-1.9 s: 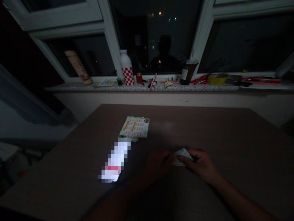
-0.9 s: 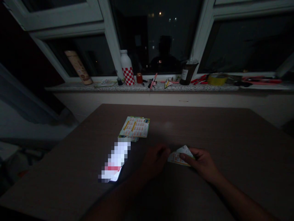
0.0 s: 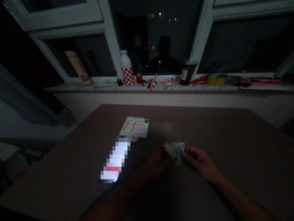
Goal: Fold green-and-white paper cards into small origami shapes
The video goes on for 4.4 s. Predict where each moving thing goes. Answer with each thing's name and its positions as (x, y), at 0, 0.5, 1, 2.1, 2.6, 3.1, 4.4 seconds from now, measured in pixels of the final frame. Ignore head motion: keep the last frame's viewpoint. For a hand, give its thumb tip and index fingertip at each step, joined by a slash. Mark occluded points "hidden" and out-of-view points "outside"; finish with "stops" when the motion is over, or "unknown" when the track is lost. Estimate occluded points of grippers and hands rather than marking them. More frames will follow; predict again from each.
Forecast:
folded green-and-white paper card: (175, 152) (174, 158) (173, 159) (173, 156) stops
left hand: (177, 159)/(178, 155) (167, 165)/(171, 150) (168, 164)/(170, 157) (168, 163)/(167, 160) (166, 156)/(167, 157) stops
right hand: (181, 154)/(176, 153) (179, 154)/(173, 150) (182, 168)/(178, 162) (181, 161)/(177, 163) (180, 158)/(175, 159) (180, 157)/(175, 157) (181, 158)/(174, 155)

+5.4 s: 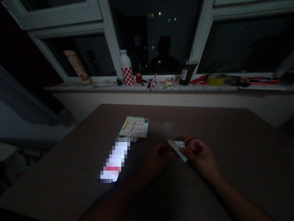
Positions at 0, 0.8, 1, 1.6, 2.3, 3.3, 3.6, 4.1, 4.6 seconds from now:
folded green-and-white paper card: (178, 149) (176, 152) (176, 154) (176, 160) (177, 158) (183, 153) (184, 150) (184, 149) (180, 145)
left hand: (173, 154)/(171, 149) (174, 153)/(174, 156) (173, 154)/(174, 157) (170, 150)/(170, 156) (170, 147)/(170, 152) (179, 161)/(180, 164) (177, 160)/(179, 163) (176, 159)/(177, 160) (174, 155)/(173, 153)
right hand: (182, 148)/(191, 150) (179, 152)/(187, 153) (176, 154)/(181, 144) (174, 159)/(182, 154) (175, 157)/(185, 153) (184, 145)/(183, 146) (185, 144)/(185, 145) (185, 144)/(185, 145) (191, 147)/(181, 141)

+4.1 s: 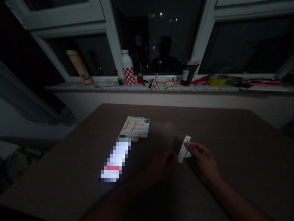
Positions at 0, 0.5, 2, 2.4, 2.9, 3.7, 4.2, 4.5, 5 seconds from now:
folded green-and-white paper card: (185, 149) (181, 145) (186, 148) (181, 148) (182, 146) (183, 146) (180, 147) (178, 146) (170, 152)
left hand: (177, 159)/(178, 160) (175, 155)/(174, 153) (174, 153)/(174, 157) (174, 156)/(175, 165) (176, 155)/(175, 164) (176, 155)/(176, 163) (172, 151)/(170, 161) (171, 150)/(169, 159) (173, 151)/(173, 157)
right hand: (186, 144)/(186, 145) (192, 148)/(182, 141) (177, 153)/(181, 159) (177, 155)/(180, 157) (179, 151)/(180, 154) (180, 150)/(185, 156) (181, 149)/(181, 150) (184, 146)/(183, 148) (178, 155)/(173, 151)

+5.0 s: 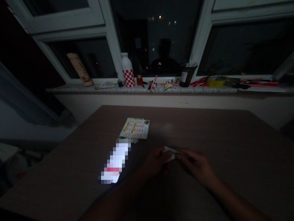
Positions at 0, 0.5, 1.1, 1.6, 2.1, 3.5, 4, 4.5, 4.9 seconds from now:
folded green-and-white paper card: (170, 153) (170, 159) (170, 158) (178, 162) (173, 161) (171, 158) (170, 157) (170, 155) (170, 149)
left hand: (172, 152)/(173, 159) (172, 157)/(170, 161) (176, 165)/(176, 159) (175, 170)/(183, 168) (176, 169)/(178, 152) (178, 163)/(176, 170) (176, 162)/(175, 168) (173, 157)/(172, 164) (172, 157)/(168, 145)
right hand: (178, 156)/(173, 152) (179, 167)/(171, 159) (181, 165)/(175, 164) (185, 153)/(184, 165) (184, 159)/(186, 167) (178, 164)/(186, 176) (179, 163)/(180, 171) (180, 164)/(176, 157) (183, 158)/(178, 153)

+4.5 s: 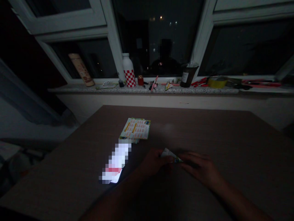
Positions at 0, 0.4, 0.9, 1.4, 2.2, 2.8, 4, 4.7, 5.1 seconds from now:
folded green-and-white paper card: (170, 156) (171, 150) (172, 147) (173, 149) (172, 152) (173, 154) (176, 158) (178, 162) (178, 165)
left hand: (174, 158)/(173, 164) (173, 158)/(169, 145) (167, 151)/(165, 144) (168, 151)/(168, 147) (168, 153)/(170, 151) (167, 155)/(166, 156) (171, 160)/(173, 158) (178, 165)/(175, 168) (177, 161)/(176, 169)
right hand: (181, 165)/(177, 158) (184, 158)/(179, 154) (184, 156)/(180, 153) (182, 156)/(179, 153) (182, 157)/(176, 153) (182, 159)/(176, 149) (179, 163)/(172, 151) (181, 158)/(180, 147) (181, 158)/(179, 150)

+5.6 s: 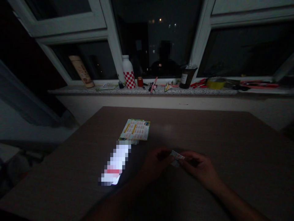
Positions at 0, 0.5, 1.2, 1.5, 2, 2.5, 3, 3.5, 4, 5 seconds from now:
folded green-and-white paper card: (176, 159) (179, 167) (178, 168) (179, 168) (179, 173) (181, 167) (178, 168) (179, 169) (167, 158) (178, 168)
left hand: (173, 157)/(173, 155) (175, 165)/(174, 162) (175, 162)/(173, 156) (174, 161)/(175, 163) (175, 165)/(174, 167) (173, 160)/(174, 160) (174, 167)/(174, 168) (175, 172)/(176, 172) (162, 155)/(161, 156) (178, 167)/(176, 169)
right hand: (179, 160)/(177, 157) (183, 162)/(178, 163) (179, 164)/(177, 165) (178, 162)/(177, 164) (177, 165)/(175, 167) (180, 160)/(178, 164) (180, 167)/(179, 169) (181, 171)/(182, 174) (192, 159)/(194, 162) (180, 165)/(181, 168)

